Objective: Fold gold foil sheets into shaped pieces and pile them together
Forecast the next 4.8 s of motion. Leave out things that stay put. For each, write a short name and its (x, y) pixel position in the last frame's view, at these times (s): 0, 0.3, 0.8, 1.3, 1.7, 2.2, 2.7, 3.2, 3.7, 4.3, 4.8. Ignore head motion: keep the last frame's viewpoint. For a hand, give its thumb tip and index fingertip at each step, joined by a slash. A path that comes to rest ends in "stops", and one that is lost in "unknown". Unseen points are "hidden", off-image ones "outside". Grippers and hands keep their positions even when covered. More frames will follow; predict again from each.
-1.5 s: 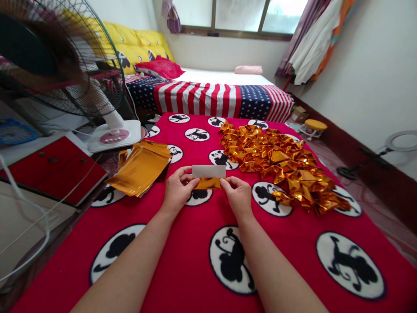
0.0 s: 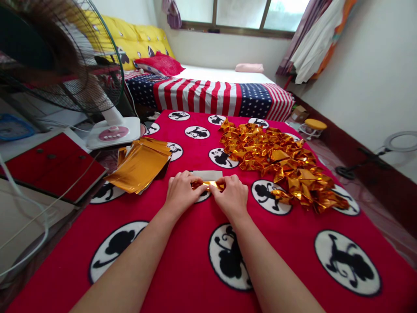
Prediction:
left hand: (206, 185)/(203, 184) (206, 188)/(202, 184) (197, 187)/(202, 182) (203, 189)/(202, 183) (199, 184)/(202, 182) (200, 184)/(201, 182) (218, 195)/(223, 181) (200, 184)/(196, 169) (198, 182)/(196, 170) (201, 184)/(197, 169) (214, 185)/(218, 172)
right hand: (212, 184)/(219, 184) (213, 187)/(218, 183) (227, 189)/(219, 183) (219, 190)/(219, 184) (224, 185)/(219, 184) (222, 182)/(223, 182) (222, 181)/(223, 181) (223, 181)/(223, 182) (182, 207)/(197, 178) (216, 204)/(232, 181) (204, 210)/(215, 184)

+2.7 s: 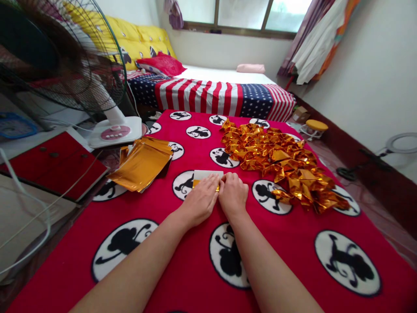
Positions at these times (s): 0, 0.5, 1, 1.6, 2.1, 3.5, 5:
folded gold foil sheet with grey backing: (208, 180) (208, 180) (210, 181) (209, 181) (214, 178) (212, 178) (223, 178)
left hand: (219, 194)/(224, 180) (201, 183)/(197, 169) (199, 182)/(197, 169) (202, 183)/(198, 169) (216, 184)/(219, 171) (202, 186)/(199, 171) (195, 179)/(198, 174)
right hand: (223, 180)/(224, 181) (223, 181)/(224, 181) (183, 206)/(198, 177) (217, 203)/(233, 180) (205, 209)/(216, 183) (203, 204)/(217, 182) (234, 188)/(242, 174)

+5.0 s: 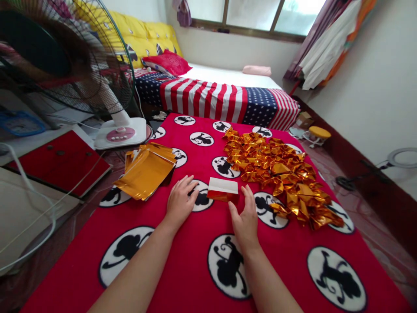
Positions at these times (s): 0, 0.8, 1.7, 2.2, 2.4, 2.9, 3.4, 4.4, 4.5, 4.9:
folded gold foil sheet with grey backing: (223, 190) (220, 193) (220, 194) (218, 192) (218, 195) (214, 196) (212, 197) (210, 194) stops
left hand: (196, 189)/(199, 183) (202, 200)/(210, 188) (203, 203)/(211, 190) (207, 200)/(210, 198) (207, 200)/(208, 200) (201, 193)/(201, 185) (200, 189)/(202, 181) (201, 209)/(212, 206) (201, 209)/(213, 205) (205, 209)/(211, 206)
right hand: (233, 200)/(241, 187) (236, 212)/(229, 207) (231, 207)/(227, 203) (229, 203)/(227, 202) (233, 201)/(235, 200) (227, 202)/(232, 196) (223, 205)/(229, 197) (221, 209)/(214, 207) (221, 209)/(214, 207) (218, 206)/(215, 206)

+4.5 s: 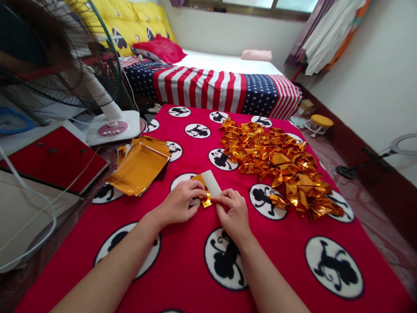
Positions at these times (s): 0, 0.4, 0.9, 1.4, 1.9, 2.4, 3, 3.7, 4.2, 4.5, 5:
left hand: (197, 203)/(209, 199) (202, 203)/(208, 200) (206, 202)/(210, 200) (206, 196)/(207, 198) stops
right hand: (219, 202)/(211, 201) (216, 199)/(212, 200) (216, 203)/(212, 200) (215, 200)/(215, 202) (214, 200)/(216, 203) (214, 199)/(216, 203) (214, 198)/(216, 203) (215, 202)/(213, 202) (216, 207)/(212, 205) (213, 207)/(210, 206) (216, 211)/(209, 205)

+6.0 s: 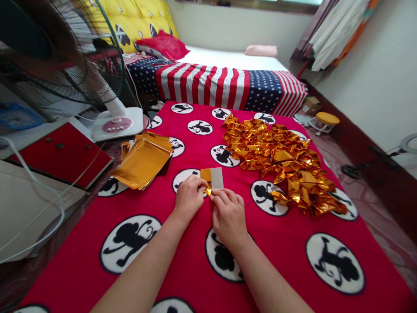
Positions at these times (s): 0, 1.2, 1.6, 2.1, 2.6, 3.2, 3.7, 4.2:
left hand: (203, 187)/(207, 188) (208, 192)/(212, 194) stops
right hand: (215, 205)/(208, 199) (222, 200)/(218, 196) (221, 195)/(214, 194) (217, 193)/(212, 195) (213, 193)/(211, 197) (216, 189)/(215, 190) stops

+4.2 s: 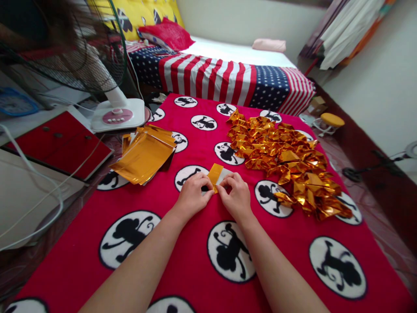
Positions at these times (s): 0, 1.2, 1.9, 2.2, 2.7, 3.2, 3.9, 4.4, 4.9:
folded gold foil sheet with grey backing: (219, 177) (219, 177) (220, 178) (220, 178) (217, 178) (219, 180) (212, 190) (210, 185) (211, 184)
left hand: (213, 191)/(213, 191) (214, 189)/(214, 189) (215, 189)/(217, 188) (215, 189)/(216, 189) (214, 189)/(216, 189) (213, 190)/(217, 191) (201, 175)/(204, 175) (209, 171)/(211, 173) (214, 182)/(214, 176)
right hand: (220, 185)/(221, 190) (219, 185)/(221, 190) (232, 183)/(232, 185) (229, 183)/(228, 184) (223, 174)/(224, 172) (218, 168)/(219, 163) (229, 189)/(228, 190) (223, 198)/(223, 197) (227, 199)/(222, 195)

